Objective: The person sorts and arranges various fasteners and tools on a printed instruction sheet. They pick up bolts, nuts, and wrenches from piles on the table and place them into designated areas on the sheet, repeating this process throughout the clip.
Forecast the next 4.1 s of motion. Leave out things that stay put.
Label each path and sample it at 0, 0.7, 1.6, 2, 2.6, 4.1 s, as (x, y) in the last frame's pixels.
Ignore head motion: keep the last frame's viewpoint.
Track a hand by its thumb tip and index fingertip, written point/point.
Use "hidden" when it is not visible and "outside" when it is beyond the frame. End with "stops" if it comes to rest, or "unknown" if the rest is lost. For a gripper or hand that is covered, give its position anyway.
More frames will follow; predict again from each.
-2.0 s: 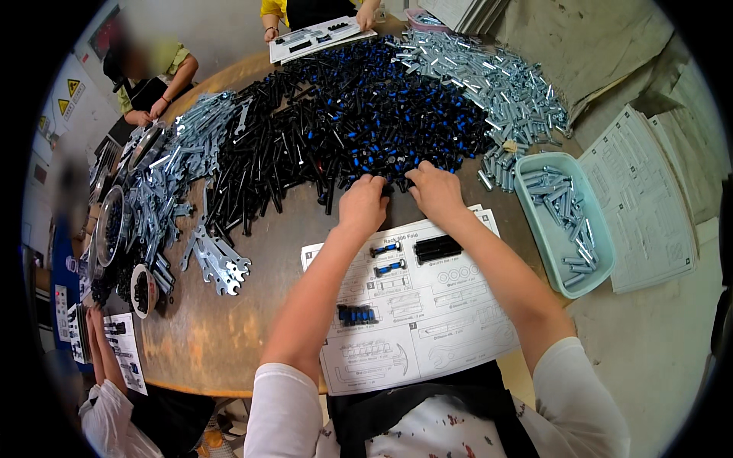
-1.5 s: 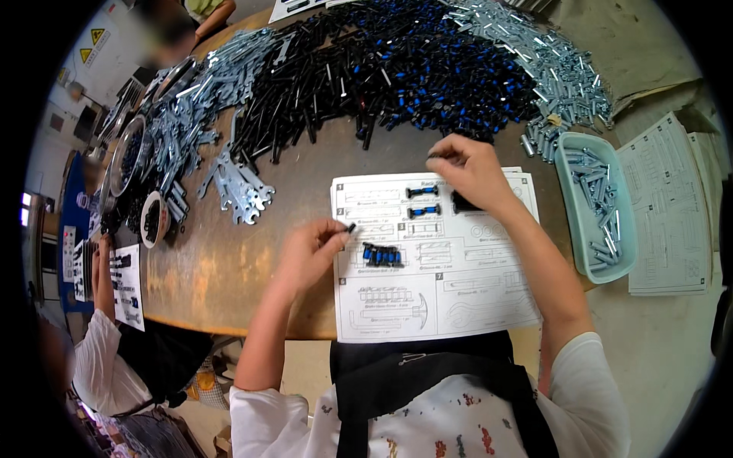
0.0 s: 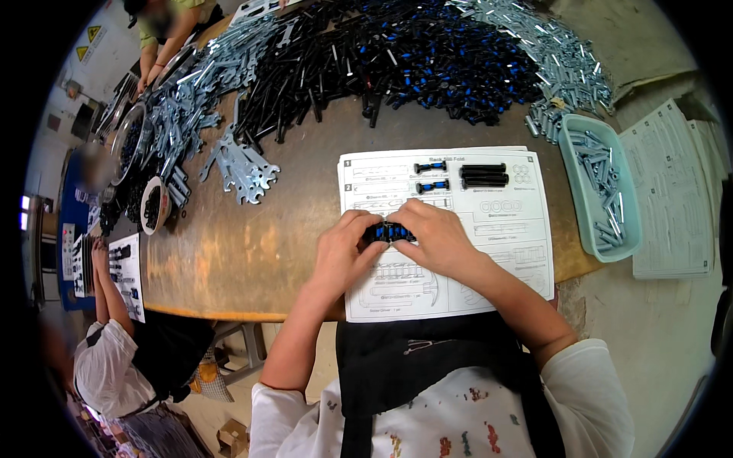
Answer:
pair of long silver sleeves: hidden (599, 175) (367, 198) (368, 203) hidden hidden
left hand: (380, 246)/(376, 223) (315, 224)/(311, 207) (328, 222)/(328, 220) (317, 227)/(320, 226) (454, 125)/(461, 120) (467, 127)/(448, 121)
right hand: (398, 244)/(394, 225) (595, 176)/(604, 166) (384, 205)/(381, 194) (388, 202)/(386, 194) (494, 125)/(496, 118) (518, 140)/(508, 123)

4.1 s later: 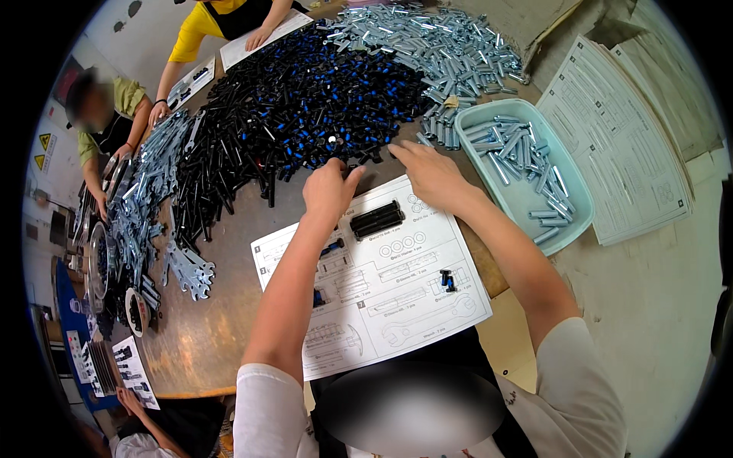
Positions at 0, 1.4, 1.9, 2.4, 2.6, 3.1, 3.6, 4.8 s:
bunch of short silver sleeves: hidden hidden hidden hidden hidden (427, 128) (343, 284) (350, 282)
left hand: (362, 172)/(344, 171) (440, 292)/(435, 255) (445, 292)/(439, 257) (418, 286)/(408, 249) (317, 281)/(306, 258) (235, 325)/(231, 317) (288, 301)/(283, 287) (245, 281)/(245, 274)
right hand: (413, 165)/(398, 153) (457, 289)/(450, 268) (459, 290)/(452, 270) (445, 167)/(443, 151) (428, 134)/(436, 126) (425, 136)/(423, 123) (360, 279)/(350, 272) (431, 131)/(441, 124)

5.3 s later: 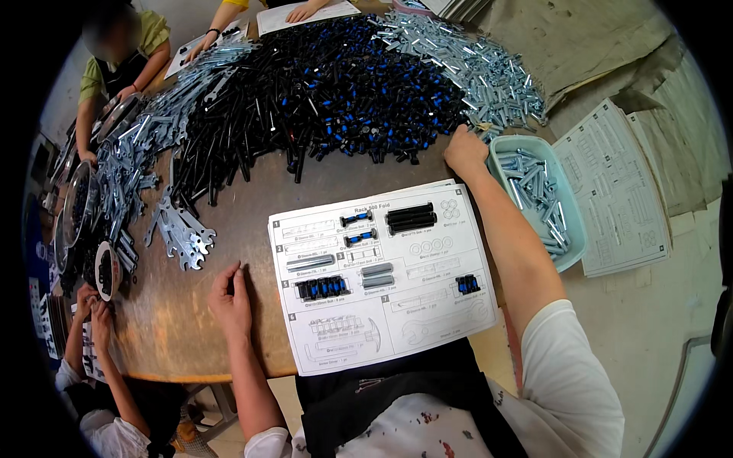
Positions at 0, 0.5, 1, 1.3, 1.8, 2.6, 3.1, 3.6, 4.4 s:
bunch of silver sleeves: (470, 129) (422, 258) (433, 265) stops
bunch of silver sleeves: hidden hidden hidden hidden hidden (463, 168) (408, 302) (425, 303) (422, 303)
left hand: (237, 272)/(237, 264) (258, 259)/(256, 249) (418, 280)/(419, 265) (413, 275)/(411, 262) (241, 268)/(239, 263) (227, 265)/(229, 262) (391, 321)/(390, 299) (412, 314)/(411, 301) (246, 250)/(237, 240)
right hand: (454, 144)/(463, 135) (433, 265)/(417, 255) (447, 266)/(440, 255) (446, 239)/(444, 220) (461, 150)/(468, 140) (471, 165)/(471, 164) (424, 301)/(411, 290) (445, 296)/(440, 292) (468, 274)/(464, 263)

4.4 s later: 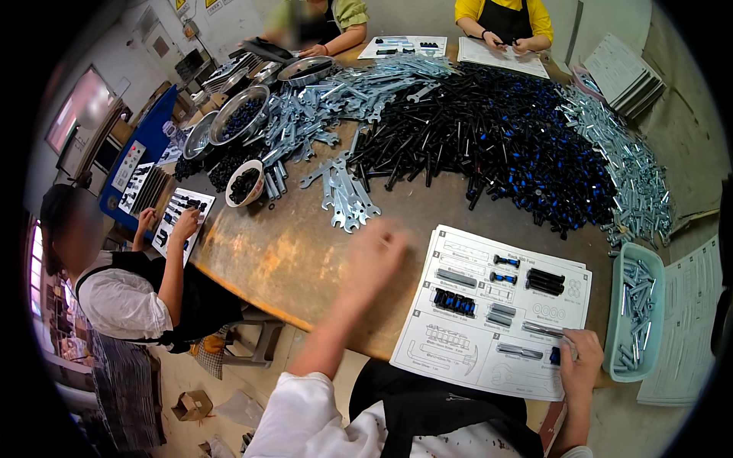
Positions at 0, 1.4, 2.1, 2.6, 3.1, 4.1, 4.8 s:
flat silver wrench: hidden (446, 265) (513, 354) (511, 367) (507, 369) (500, 371) (511, 378)
flat silver wrench: hidden (442, 258) (453, 318) (478, 340) (506, 366) (500, 370) (511, 377)
left hand: (406, 240)/(399, 229) (429, 263)/(423, 247) (462, 325)/(474, 312) (500, 359)/(509, 341) (482, 373)/(489, 352) (485, 383)/(487, 363) (393, 333)/(389, 325)
right hand: (564, 347)/(566, 336) (477, 333)/(490, 297) (533, 375)/(536, 365) (512, 398)/(524, 379) (543, 390)/(538, 378) (542, 390)/(546, 378) (588, 276)/(584, 267)

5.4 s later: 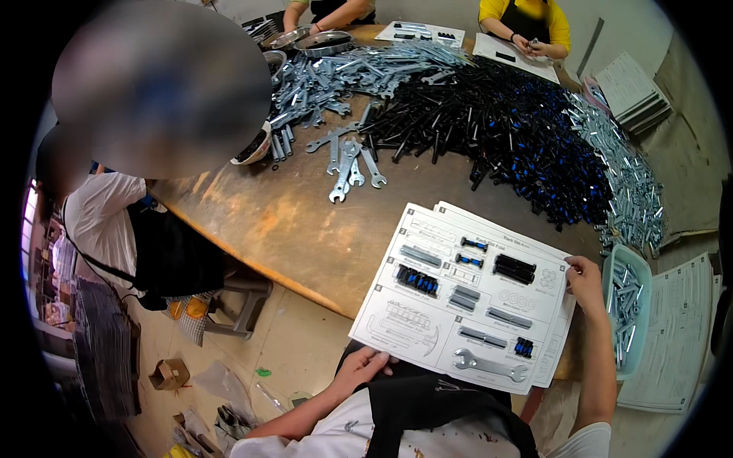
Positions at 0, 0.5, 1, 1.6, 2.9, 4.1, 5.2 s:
printed instruction sheet: (458, 300) (365, 297) (285, 262) (200, 175) stops
printed instruction sheet: (510, 235) (510, 235) (510, 235) (510, 235) (510, 235) (510, 235) (484, 302)
bunch of long black bolts: hidden hidden hidden hidden (517, 204) (502, 185) (562, 260)
left hand: (383, 356)/(391, 355) (302, 343)/(306, 333) (224, 299)/(227, 284) (331, 360)/(333, 373) (518, 140)/(515, 122) (401, 164)/(408, 159) (411, 187)/(413, 176)
right hand: (570, 270)/(566, 262) (481, 242)/(477, 231) (379, 242)/(380, 226) (469, 190)/(465, 185) (509, 205)/(499, 205) (497, 189)/(499, 183) (559, 270)/(561, 268)

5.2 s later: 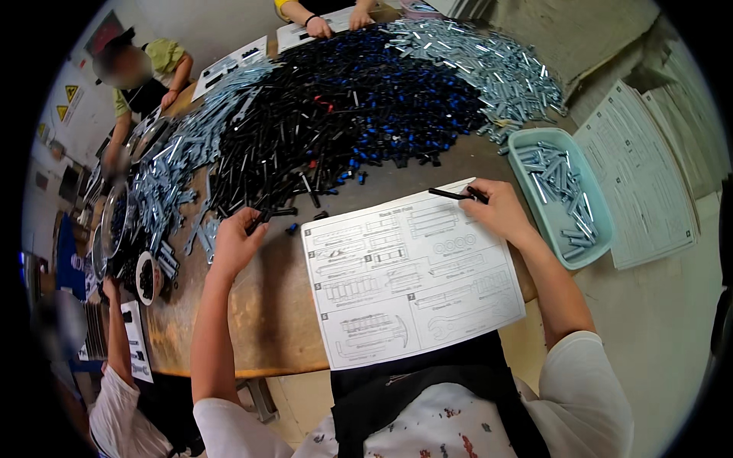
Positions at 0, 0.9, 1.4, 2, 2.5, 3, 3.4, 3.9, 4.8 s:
bunch of long black bolts: (456, 195) (441, 214) (442, 216) (436, 218) (436, 217) (423, 226) stops
short blue-tipped black bolt: (292, 229) (292, 229) (292, 229) (292, 229) (292, 229) (294, 227) (341, 217) (379, 222) hidden
short blue-tipped black bolt: hidden hidden hidden hidden hidden (367, 176) (387, 198) (391, 221) hidden
left hand: (275, 227)/(272, 215) (432, 235)/(416, 204) (433, 235)/(425, 209) (432, 237)/(422, 211) (428, 232)/(422, 209) (297, 231)/(291, 222) (341, 223)/(338, 217) (379, 227)/(378, 223) (262, 229)/(259, 226)
right hand: (461, 203)/(464, 199) (446, 202)/(441, 197) (466, 239)/(469, 202) (458, 226)/(451, 192) (459, 226)/(451, 196) (381, 181)/(372, 173) (390, 201)/(389, 197) (397, 223)/(399, 221) (344, 206)/(343, 202)

